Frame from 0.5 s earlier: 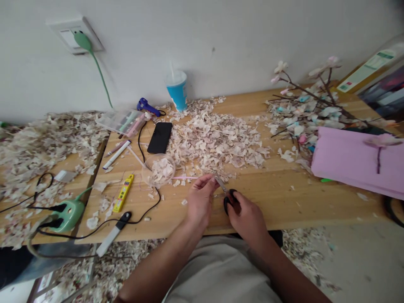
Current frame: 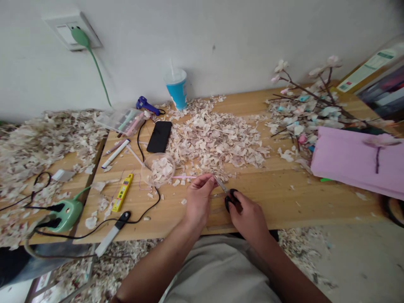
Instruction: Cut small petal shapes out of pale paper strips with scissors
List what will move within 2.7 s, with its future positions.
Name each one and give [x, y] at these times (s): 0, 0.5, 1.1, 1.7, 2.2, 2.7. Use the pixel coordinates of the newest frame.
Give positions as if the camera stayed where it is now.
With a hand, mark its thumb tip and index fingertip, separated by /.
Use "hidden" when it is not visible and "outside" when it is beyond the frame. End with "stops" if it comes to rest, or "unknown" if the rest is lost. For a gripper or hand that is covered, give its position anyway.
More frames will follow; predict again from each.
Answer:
black-handled scissors: [227, 193] [229, 193] [233, 196] [235, 198] [236, 199] [255, 196]
small pale paper piece: [213, 178] [214, 178] [217, 184] [217, 185] [218, 188] hidden
left hand: [215, 179]/[212, 176] [218, 179]/[211, 173] [220, 185]/[219, 185] [225, 188]/[221, 188] [224, 190]/[222, 190] [222, 188]/[221, 190]
right hand: [231, 201]/[229, 195] [233, 201]/[231, 195] [236, 205]/[233, 198] [240, 207]/[236, 200] [241, 208]/[238, 203] [252, 203]/[249, 196]

